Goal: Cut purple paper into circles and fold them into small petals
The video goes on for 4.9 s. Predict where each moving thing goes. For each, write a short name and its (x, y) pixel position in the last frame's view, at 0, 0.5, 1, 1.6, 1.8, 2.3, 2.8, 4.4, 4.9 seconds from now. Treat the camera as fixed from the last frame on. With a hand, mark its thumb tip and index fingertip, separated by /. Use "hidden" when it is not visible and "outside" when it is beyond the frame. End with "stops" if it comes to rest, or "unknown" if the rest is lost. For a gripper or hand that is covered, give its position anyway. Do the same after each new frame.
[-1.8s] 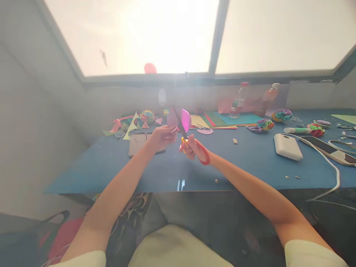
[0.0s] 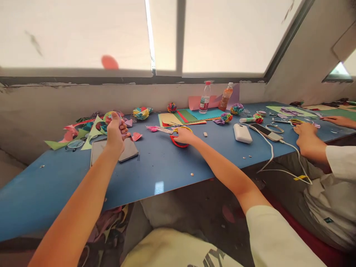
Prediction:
purple paper circle: (118, 121) (157, 126) (154, 133) (178, 129) stops
small metal blade: hidden hidden hidden hidden (207, 130) (207, 130) (205, 129) (200, 131) (197, 127)
left hand: (114, 111)/(120, 123) (149, 134)/(148, 135) (149, 125)/(147, 137) (139, 126)/(130, 138) (142, 126)/(134, 136) (142, 123)/(136, 137) (142, 125)/(135, 135) (146, 128)/(139, 139) (171, 156)/(160, 160)
right hand: (172, 138)/(175, 137) (148, 147)/(148, 127) (147, 151)/(143, 137) (182, 114)/(180, 116) (181, 121)/(179, 124) (207, 127)/(211, 125) (202, 132)/(211, 126) (201, 131)/(201, 130) (197, 127)/(197, 128)

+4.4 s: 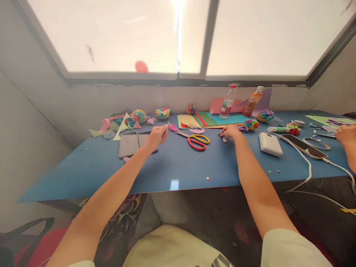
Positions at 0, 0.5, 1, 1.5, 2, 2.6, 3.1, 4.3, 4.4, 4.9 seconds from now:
folded pink paper piece: hidden (156, 134) (156, 134) (156, 134) (166, 140) (176, 147) (174, 144) (173, 147) (173, 148) (176, 150)
small metal blade: (220, 135) (217, 131) (214, 130) (203, 128) (182, 139) (182, 143) (180, 144) (180, 146) (180, 147) (177, 146)
left hand: (169, 126)/(162, 136) (189, 156)/(179, 158) (61, 82)/outside (155, 131)/(145, 139) (163, 130)/(161, 135) (178, 146)/(176, 144) (172, 152)/(177, 147) (165, 152)/(175, 150) (163, 151)/(173, 151) (170, 158)/(178, 152)
right hand: (221, 136)/(222, 134) (217, 131)/(218, 131) (215, 130)/(215, 131) (205, 129)/(206, 131) (185, 143)/(185, 145) (185, 146)/(185, 147) (184, 147)/(184, 149) (183, 149)/(184, 153) (183, 149)/(184, 152) (183, 149)/(177, 149)

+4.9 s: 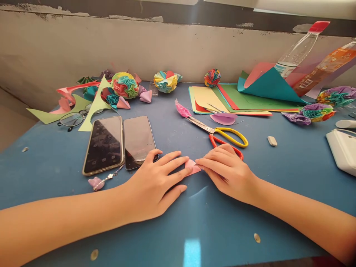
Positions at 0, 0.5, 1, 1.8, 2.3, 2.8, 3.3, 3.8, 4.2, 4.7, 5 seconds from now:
small metal blade: (196, 164) (191, 163) (194, 161) (195, 160) (199, 160) (199, 160) (201, 158) (200, 163) (200, 162) (193, 163) (194, 163)
left hand: (181, 185)/(197, 171) (186, 191)/(197, 170) (186, 193)/(196, 171) (183, 190)/(197, 171) (183, 189)/(197, 171) (183, 188)/(198, 171) (183, 190)/(198, 170) (183, 189)/(197, 171) (183, 190)/(197, 174) (182, 186)/(195, 172) (182, 185)/(196, 172)
right hand: (205, 167)/(196, 165) (200, 164)/(194, 166) (200, 160)/(197, 149) (199, 162)/(196, 141) (202, 159)/(201, 146) (204, 159)/(201, 159) (206, 157)/(204, 157) (207, 163)/(207, 165) (208, 162)/(207, 164) (199, 165)/(199, 168) (203, 166)/(198, 168)

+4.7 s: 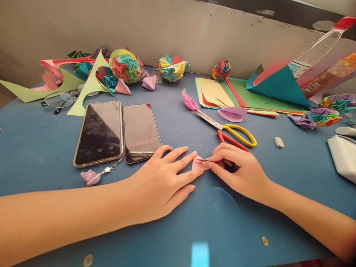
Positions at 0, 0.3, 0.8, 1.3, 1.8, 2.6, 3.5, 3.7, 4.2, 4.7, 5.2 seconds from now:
small metal blade: (202, 159) (203, 160) (202, 157) (205, 162) (205, 164) (210, 164) (199, 155) (194, 155) (200, 154) (197, 153) (199, 151)
left hand: (190, 184)/(204, 169) (190, 184)/(205, 170) (190, 185)/(205, 170) (191, 185)/(207, 170) (191, 185)/(206, 170) (189, 185)/(206, 171) (182, 183)/(201, 172) (181, 184)/(198, 171) (181, 183)/(199, 171) (177, 181)/(203, 170) (179, 179)/(204, 170)
right hand: (209, 163)/(208, 166) (213, 164)/(208, 166) (212, 163)/(207, 167) (219, 163)/(208, 171) (218, 166)/(209, 173) (224, 166)/(214, 173) (207, 153)/(202, 160) (203, 152)/(197, 158) (211, 152)/(202, 159) (209, 151)/(198, 157) (212, 150)/(201, 157)

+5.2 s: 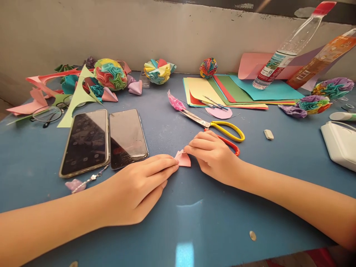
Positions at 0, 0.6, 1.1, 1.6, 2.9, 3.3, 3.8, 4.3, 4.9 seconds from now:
folded pink paper piece: (183, 159) (183, 161) (199, 177) (187, 191) (177, 179) (176, 179) (185, 174) stops
small metal blade: (183, 152) (192, 142) (191, 143) (192, 143) (189, 148) (184, 169) (194, 163) (188, 170) (187, 169)
left hand: (161, 181)/(186, 170) (177, 169)/(179, 153) (185, 180)/(194, 183) (196, 172)/(187, 190) (168, 184)/(176, 184) (161, 203)/(175, 180) (179, 212)/(187, 181) (178, 213)/(194, 187) (178, 212)/(191, 186)
right hand: (194, 149)/(185, 158) (202, 142)/(192, 146) (202, 142)/(191, 145) (202, 143)/(192, 146) (198, 150)/(191, 152) (196, 170)/(189, 172) (205, 164)/(200, 170) (200, 168)/(192, 173) (198, 167)/(189, 175)

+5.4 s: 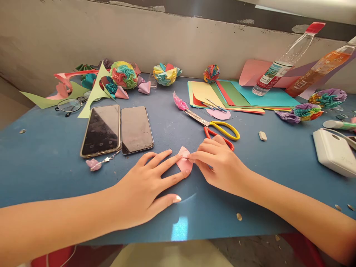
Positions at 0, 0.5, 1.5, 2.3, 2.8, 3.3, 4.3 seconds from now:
small metal blade: (186, 157) (185, 157) hidden hidden hidden hidden (197, 137)
left hand: (176, 194)/(189, 172) (175, 192)/(189, 173) (172, 196)/(187, 176) (174, 193)/(188, 171) (175, 184)/(187, 169) (176, 178)/(191, 167) (186, 165)/(175, 160)
right hand: (196, 156)/(189, 161) (195, 156)/(191, 161) (195, 160)/(193, 165) (193, 163)/(187, 165) (191, 164)/(187, 163) (196, 164)/(190, 159) (224, 115)/(219, 119)

